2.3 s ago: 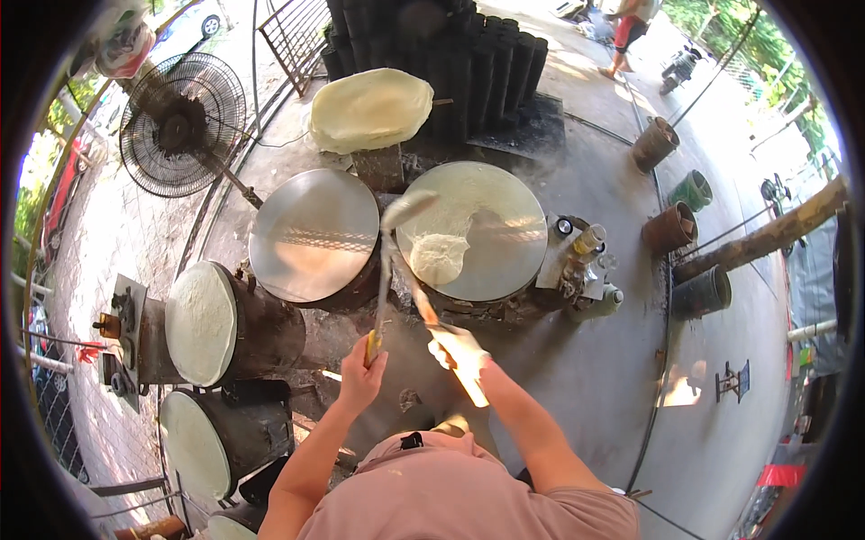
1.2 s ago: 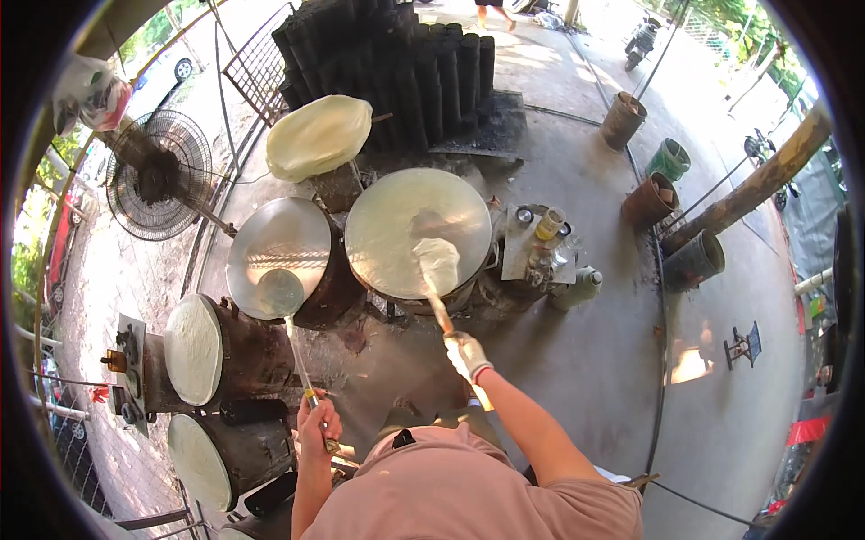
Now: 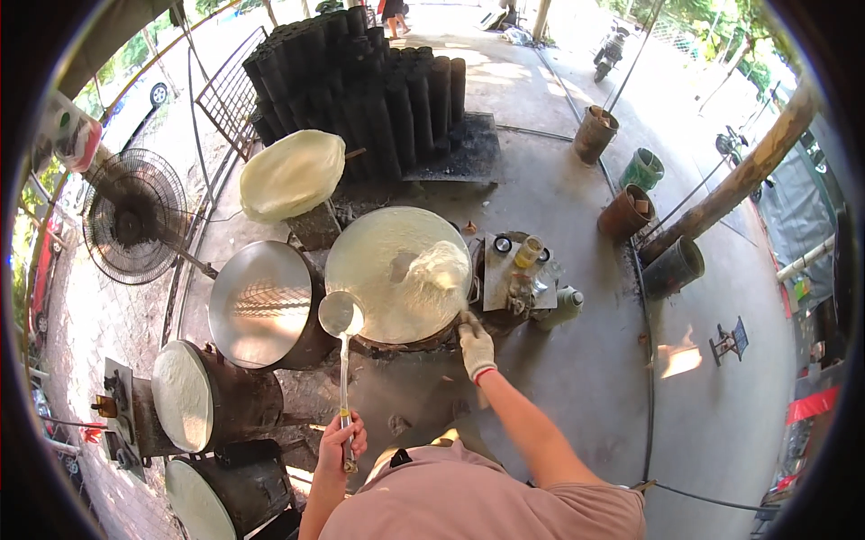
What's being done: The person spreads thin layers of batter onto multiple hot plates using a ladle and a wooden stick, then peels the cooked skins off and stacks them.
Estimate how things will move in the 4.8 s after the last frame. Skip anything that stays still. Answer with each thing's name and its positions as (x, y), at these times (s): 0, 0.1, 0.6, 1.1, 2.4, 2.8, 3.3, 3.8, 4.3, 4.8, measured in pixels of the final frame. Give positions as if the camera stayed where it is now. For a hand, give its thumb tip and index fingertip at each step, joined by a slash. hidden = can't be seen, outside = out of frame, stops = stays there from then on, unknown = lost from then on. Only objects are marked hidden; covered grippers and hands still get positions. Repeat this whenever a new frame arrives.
metal ladle with yellow handle: (345, 371) (341, 371) (369, 369) (363, 355) (214, 294) (261, 285) (234, 284) (218, 295) (215, 309) (205, 332)
flat wooden spreading stick: (466, 331) (451, 333) (462, 293) (442, 310) (404, 345) (318, 309) (301, 310) (276, 302) (296, 304) (271, 306)
left hand: (351, 424)/(354, 416) (351, 420)/(353, 413) (378, 414)/(379, 409) (383, 391)/(379, 395) (240, 345)/(237, 345) (262, 325)/(261, 321) (230, 324)/(227, 316) (211, 337)/(208, 316) (201, 356)/(201, 335) (202, 378)/(197, 358)
right hand: (457, 325)/(455, 317) (450, 323)/(447, 319) (457, 304)/(457, 298) (458, 321)/(450, 321) (409, 350)/(406, 349) (319, 328)/(324, 316) (296, 325)/(302, 320) (283, 312)/(282, 313) (291, 306)/(294, 303) (279, 309)/(282, 309)

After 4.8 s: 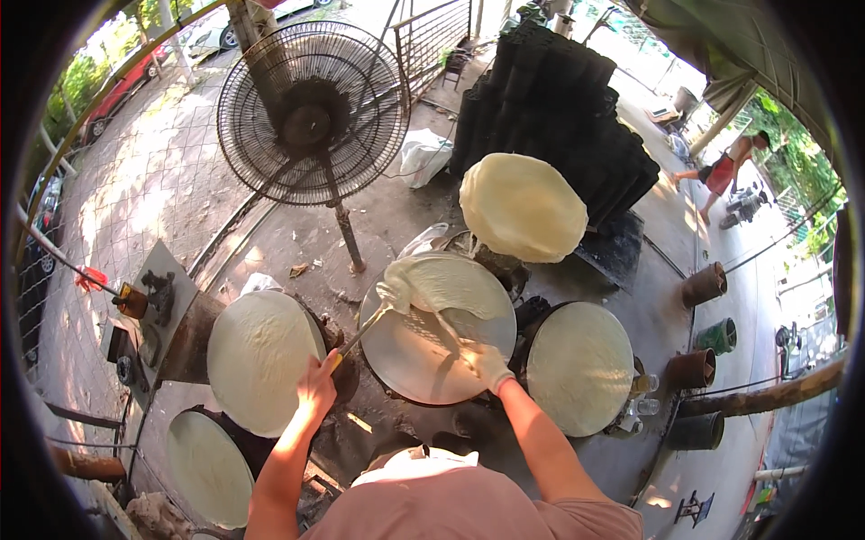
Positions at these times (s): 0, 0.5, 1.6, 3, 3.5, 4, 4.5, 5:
metal ladle with yellow handle: (362, 327) (344, 334) (392, 407) (296, 468) (323, 481) (393, 470) (387, 451) (393, 444)
flat wooden spreading stick: (457, 337) (469, 320) (479, 301) (429, 419) (451, 425) (491, 401) (507, 367) (490, 382)
left hand: (328, 375)/(337, 352) (355, 393)/(350, 382) (406, 455)/(401, 445) (321, 518)/(319, 511) (353, 525)/(349, 512) (417, 509)/(418, 498) (406, 497)/(406, 486) (403, 490)/(404, 482)
right hand: (469, 348)/(466, 347) (477, 332)/(471, 325) (485, 324)/(485, 329) (413, 422)/(412, 420) (451, 429)/(449, 428) (497, 414)/(495, 411) (511, 380)/(511, 373) (490, 380)/(490, 372)

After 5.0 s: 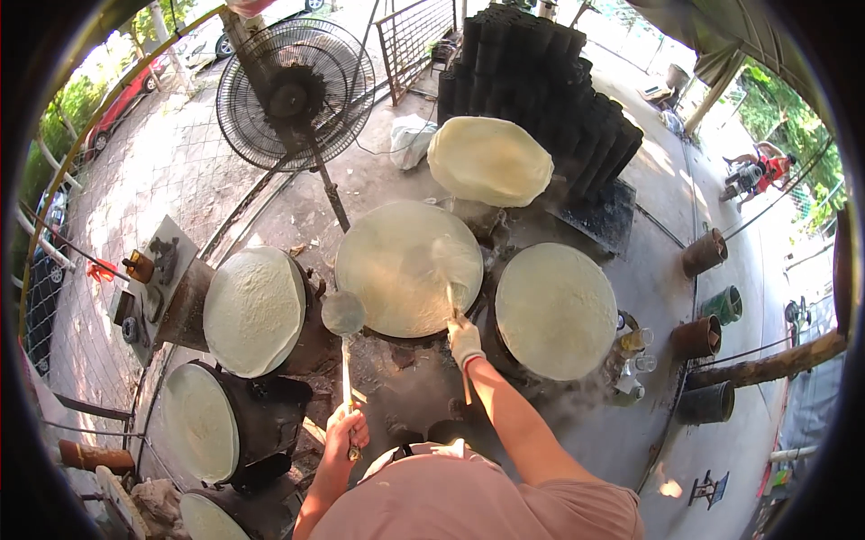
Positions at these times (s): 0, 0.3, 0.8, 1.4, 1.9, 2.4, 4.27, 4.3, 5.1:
metal ladle with yellow handle: (346, 364) (359, 359) (375, 371) (381, 328) (320, 405) (216, 489) (177, 430) (177, 430) (251, 348)
flat wooden spreading stick: (457, 324) (456, 320) (456, 283) (456, 333) (410, 355) (205, 375) (279, 258) (275, 258) (463, 53)
thin round cooked skin: (200, 423) (200, 423) (200, 423) (200, 423) (200, 423) (200, 423) (244, 308) (242, 306) (473, 103)
thin round cooked skin: (254, 310) (254, 310) (254, 310) (254, 310) (254, 310) (254, 310) (246, 312) (244, 311) (464, 102)
left hand: (356, 415)/(358, 406) (370, 406)/(373, 400) (392, 397)/(388, 405) (394, 363)/(392, 372) (342, 428)/(342, 437) (239, 497)/(240, 498) (191, 446)/(192, 444) (192, 445)/(194, 444) (265, 371)/(262, 377)
right hand: (456, 321)/(456, 314) (456, 314)/(455, 313) (460, 294)/(457, 294) (460, 340)/(456, 339) (408, 363)/(402, 357) (217, 383)/(216, 373) (271, 276)/(279, 274) (265, 271)/(273, 270) (479, 75)/(480, 73)

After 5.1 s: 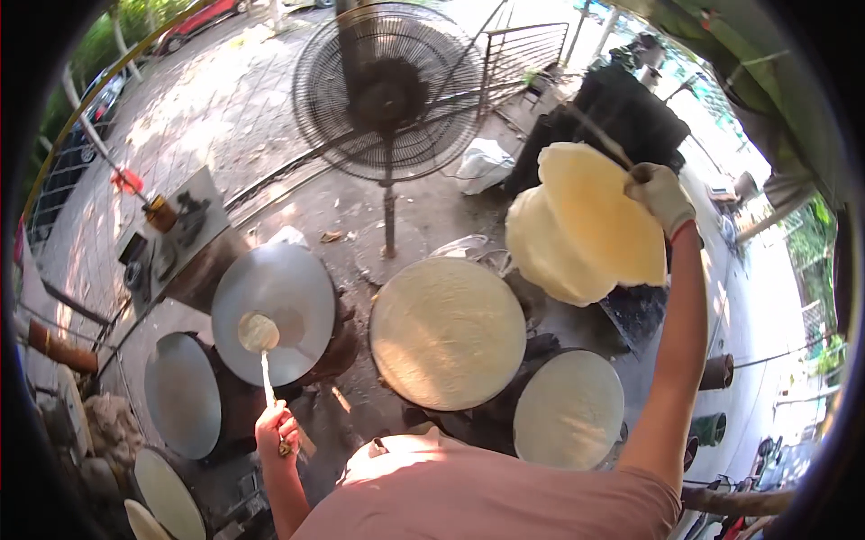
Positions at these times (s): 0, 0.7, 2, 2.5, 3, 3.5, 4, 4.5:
metal ladle with yellow handle: (268, 378) (277, 389) outside outside hidden hidden (224, 518) (210, 341)
flat wooden spreading stick: (619, 153) (523, 258) outside outside hidden outside (256, 465) (317, 361)
thin round cooked skin: (604, 216) (562, 245) stops
left hand: (278, 407)/(273, 412) (295, 425)/(292, 430) outside outside unknown
right hand: (625, 189)/(624, 184) (525, 267)/(529, 262) outside outside unknown

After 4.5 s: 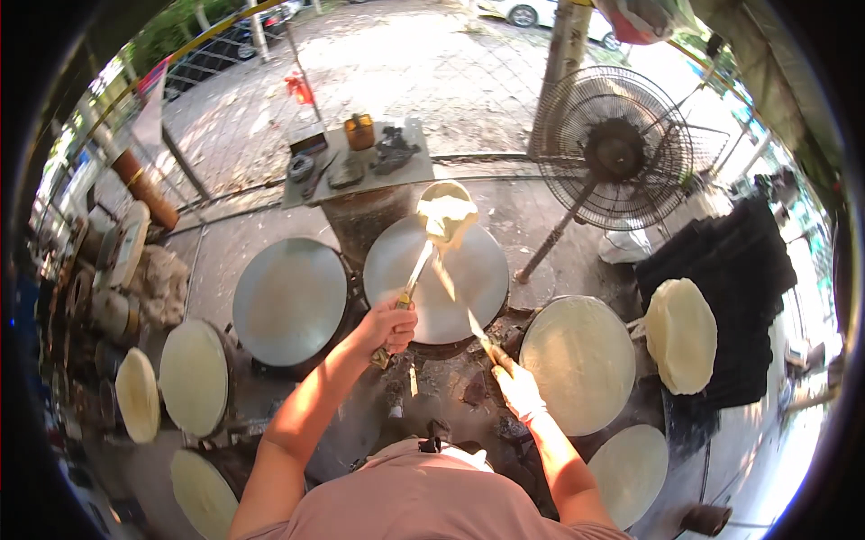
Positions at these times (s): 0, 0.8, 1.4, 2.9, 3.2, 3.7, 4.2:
metal ladle with yellow handle: (418, 270) (434, 245) (401, 237) (339, 260) (334, 284) (373, 345) (373, 352)
flat wooden spreading stick: (482, 337) (480, 323) (458, 298) (457, 268) (458, 265) (455, 290) (463, 302)
left hand: (415, 314)/(407, 313) (412, 272)/(410, 264) (370, 264)/(380, 249) (339, 311)/(339, 314) (347, 328)/(346, 329) (367, 399)/(361, 395) (366, 410)/(360, 403)
right hand: (493, 369)/(493, 347) (472, 323)/(478, 319) (460, 308)/(459, 306) (464, 278)/(462, 275) (459, 275)/(456, 276) (467, 288)/(463, 290) (482, 308)/(478, 309)

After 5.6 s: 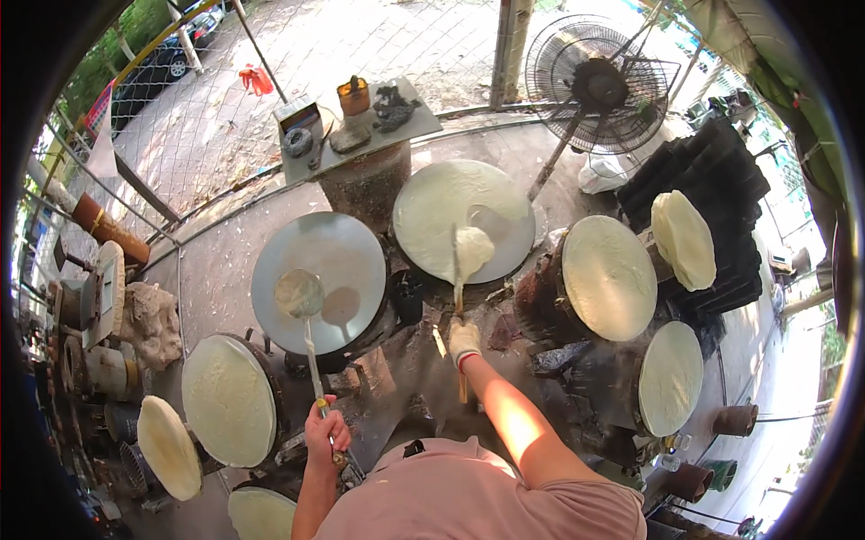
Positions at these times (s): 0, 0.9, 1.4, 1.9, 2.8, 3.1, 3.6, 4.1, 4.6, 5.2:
metal ladle with yellow handle: (311, 356) (439, 308) (430, 304) (445, 299) (441, 264) (462, 256) (436, 300) (313, 256) (321, 256) (276, 274)
flat wooden spreading stick: (458, 310) (505, 302) (512, 264) (524, 269) (537, 299) (515, 280) (532, 286) (447, 285) (387, 279) (367, 275)
left hand: (332, 410)/(334, 398) (458, 358)/(453, 348) (440, 357)/(439, 347) (450, 346)/(449, 337) (459, 309)/(452, 308) (468, 294)/(466, 295) (444, 328)/(441, 336) (345, 307)/(339, 304) (320, 303)/(313, 292) (277, 319)/(269, 297)
right hand: (452, 315)/(455, 316) (521, 316)/(514, 316) (520, 271)/(517, 262) (523, 267)/(519, 264) (527, 296)/(521, 298) (521, 289)/(515, 289) (523, 272)/(517, 278) (460, 301)/(453, 294) (390, 294)/(393, 284) (364, 285)/(367, 279)

